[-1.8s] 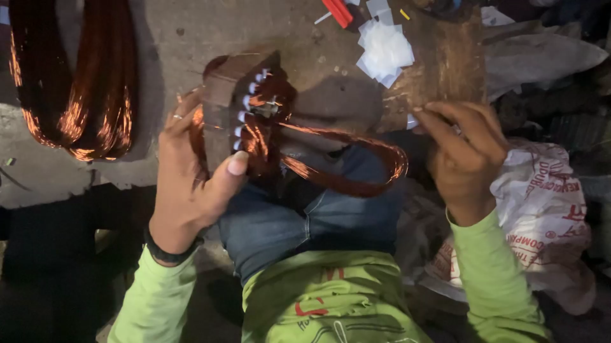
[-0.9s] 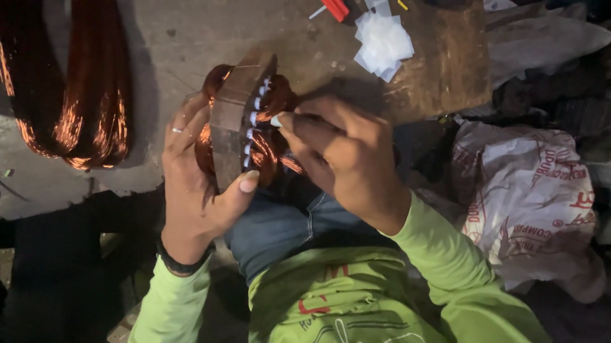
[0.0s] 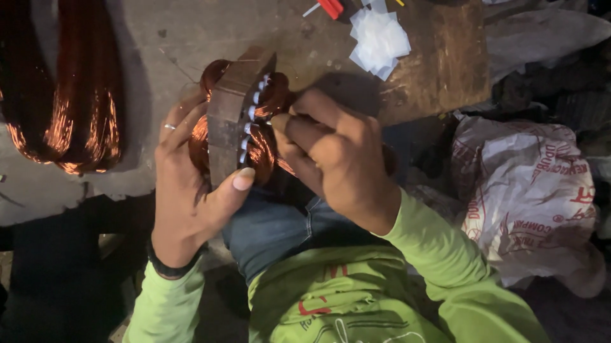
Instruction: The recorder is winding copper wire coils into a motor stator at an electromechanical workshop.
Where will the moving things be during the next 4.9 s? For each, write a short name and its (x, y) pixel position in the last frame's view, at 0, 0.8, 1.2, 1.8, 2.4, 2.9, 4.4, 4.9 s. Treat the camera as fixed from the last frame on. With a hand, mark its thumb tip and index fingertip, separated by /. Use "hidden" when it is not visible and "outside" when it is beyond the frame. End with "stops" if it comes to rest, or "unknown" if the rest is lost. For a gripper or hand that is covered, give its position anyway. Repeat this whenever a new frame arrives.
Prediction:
steel motor stator with copper windings: (237, 119) (237, 116) (237, 117) (237, 117) (231, 114) (245, 111) (203, 82) (214, 96)
long loop of copper wire coil: (286, 167) (289, 168) (303, 173) (296, 170) (284, 168) (290, 163) (307, 141) (319, 153)
left hand: (254, 173)/(224, 105) (249, 169)/(235, 113) (248, 171)/(238, 115) (252, 165)/(227, 93) (243, 168)/(229, 104) (255, 151)/(230, 83) (209, 85)/(115, 7) (199, 81)/(182, 40)
right hand: (277, 141)/(272, 120) (290, 134)/(279, 116) (291, 124)/(294, 112) (277, 115)/(301, 108) (277, 131)/(272, 114) (301, 150)/(288, 133) (334, 175)/(321, 116) (388, 172)/(382, 190)

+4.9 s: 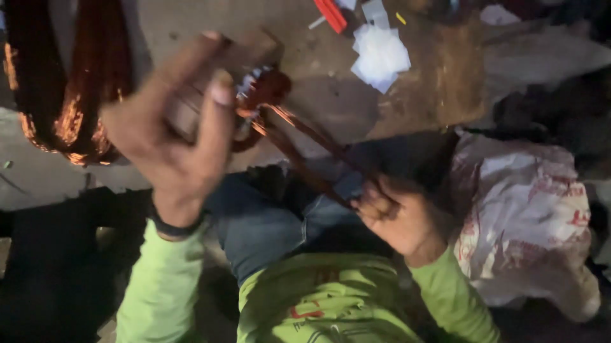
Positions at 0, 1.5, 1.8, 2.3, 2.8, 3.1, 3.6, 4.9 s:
steel motor stator with copper windings: (229, 91) (250, 124) (253, 127) (260, 127) (260, 127) (260, 127) (260, 127) (275, 120)
long loop of copper wire coil: (320, 157) (362, 140) (364, 146) (360, 172) (325, 157) (308, 160) (295, 146) hidden
left hand: (216, 76)/(203, 38) (260, 124)/(284, 77) (261, 119)/(281, 59) (327, 253)/(331, 254) (351, 208)/(352, 191) (321, 172)/(334, 175) (328, 245)/(271, 233) (258, 155)/(280, 151)
right hand: (386, 179)/(379, 196) (438, 144)/(425, 160) (450, 164)/(421, 172) (394, 232)/(376, 211) (362, 181)/(397, 176) (317, 165)/(294, 124) (295, 169)/(270, 98) (295, 134)/(300, 92)

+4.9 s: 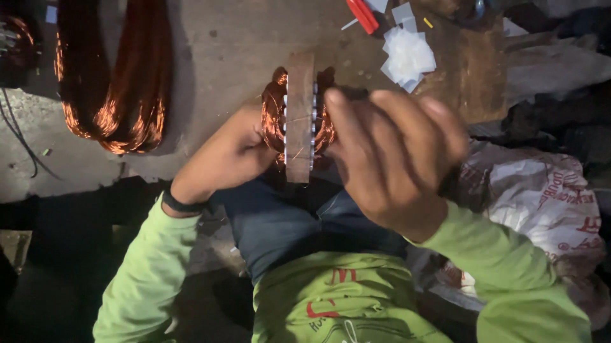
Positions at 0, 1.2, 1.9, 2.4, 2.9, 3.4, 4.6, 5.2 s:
steel motor stator with copper windings: (300, 118) (286, 127) (285, 126) (282, 122) (285, 122) (286, 121) (280, 116) (288, 113)
left hand: (282, 152)/(304, 148) (265, 144)/(278, 117) (275, 138)/(272, 118) (261, 137)/(260, 126) (242, 150)/(238, 137) (269, 141)/(269, 127) (251, 162)/(239, 151) (247, 173)/(244, 164)
right hand: (326, 130)/(336, 90) (347, 136)/(343, 129) (344, 138)/(338, 129) (333, 146)/(332, 132) (333, 141)/(330, 132) (331, 142)/(333, 125) (328, 135)/(326, 118) (422, 90)/(430, 61)

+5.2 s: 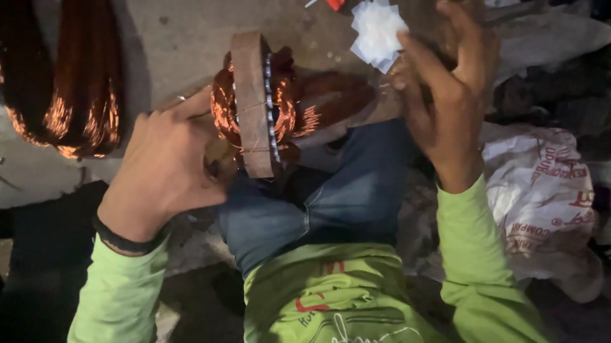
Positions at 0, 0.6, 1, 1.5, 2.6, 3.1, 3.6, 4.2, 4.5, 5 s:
steel motor stator with copper windings: (254, 105) (254, 110) (261, 110) (262, 106) (254, 112) (253, 114) (256, 112) (246, 106) (236, 107) (238, 116)
long loop of copper wire coil: (334, 101) (334, 101) (334, 101) (334, 101) (337, 96) (335, 95) (338, 95) (326, 83) (308, 64) (296, 128)
left hand: (216, 173)/(211, 164) (247, 173)/(232, 127) (260, 197)/(213, 143) (258, 175)/(231, 121) (219, 141)/(221, 124) (211, 144)/(203, 134) (210, 141)/(206, 130) (217, 146)/(228, 128) (211, 136)/(230, 110) (220, 128)/(240, 121)
right hand: (397, 69)/(404, 35) (421, 107)/(417, 97) (441, 102)/(429, 100) (422, 104)/(415, 91) (311, 142)/(318, 136) (306, 139)/(316, 136) (306, 142)/(307, 134) (250, 181)/(248, 146) (286, 126)/(296, 144) (296, 110)/(294, 75)

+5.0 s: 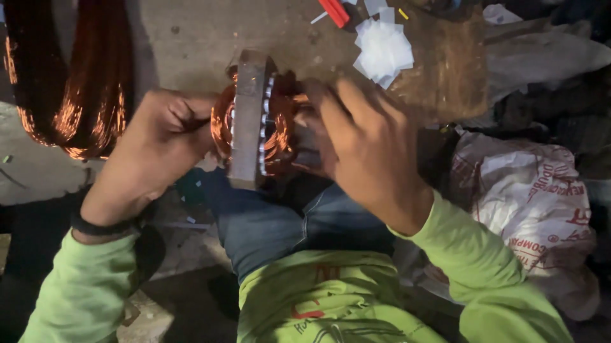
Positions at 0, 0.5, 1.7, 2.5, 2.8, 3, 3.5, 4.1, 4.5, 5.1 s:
long loop of copper wire coil: (307, 133) (301, 187) (301, 180) (302, 186) (304, 191) (306, 195) (308, 191) (322, 169) (330, 175) (333, 177)
left hand: (232, 130)/(252, 124) (227, 139)/(243, 115) (218, 125)/(224, 105) (221, 137)/(230, 109) (221, 135)/(228, 103) (224, 135)/(249, 106) (228, 123)/(223, 99) (219, 147)/(214, 108) (220, 134)/(213, 106) (222, 139)/(217, 109)
right hand: (308, 116)/(308, 83) (305, 162)/(301, 147) (290, 147)/(298, 139) (287, 147)/(294, 135) (293, 141)/(293, 129) (298, 145)/(311, 143) (295, 135)/(297, 131) (304, 143)/(306, 135) (291, 155)/(282, 141) (307, 132)/(320, 126)

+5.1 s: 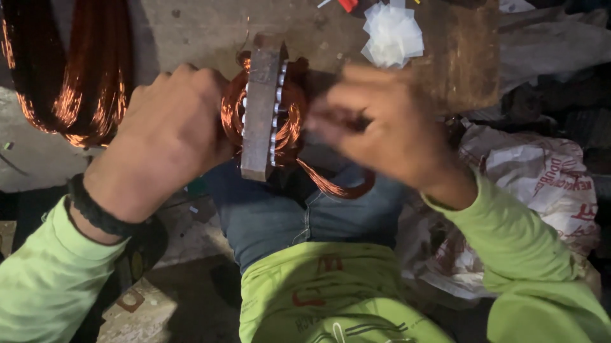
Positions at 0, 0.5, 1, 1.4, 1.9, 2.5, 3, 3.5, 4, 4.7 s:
steel motor stator with copper windings: (262, 111) (263, 112) (263, 112) (264, 111) (260, 102) (249, 105) (244, 115) (265, 117) (271, 115) (264, 102)
long loop of copper wire coil: (336, 171) (336, 177) (334, 180) (335, 177) (310, 161) (339, 92) (337, 95) (348, 89) (353, 85) (354, 74)
left hand: (222, 130)/(217, 97) (226, 141)/(218, 97) (222, 141)/(217, 101) (227, 132)/(218, 97) (222, 124)/(237, 100) (255, 103)/(237, 86) (243, 115)/(238, 113) (257, 114)/(254, 95) (260, 126)/(259, 103) (239, 116)/(250, 101)
right hand: (310, 123)/(324, 117) (305, 131)/(317, 111) (303, 134)/(298, 114) (309, 117)/(315, 101) (311, 148)/(274, 108) (264, 171)/(267, 144) (341, 47)/(324, 89) (339, 129)/(340, 129) (328, 138)/(319, 130) (390, 90)/(375, 58)

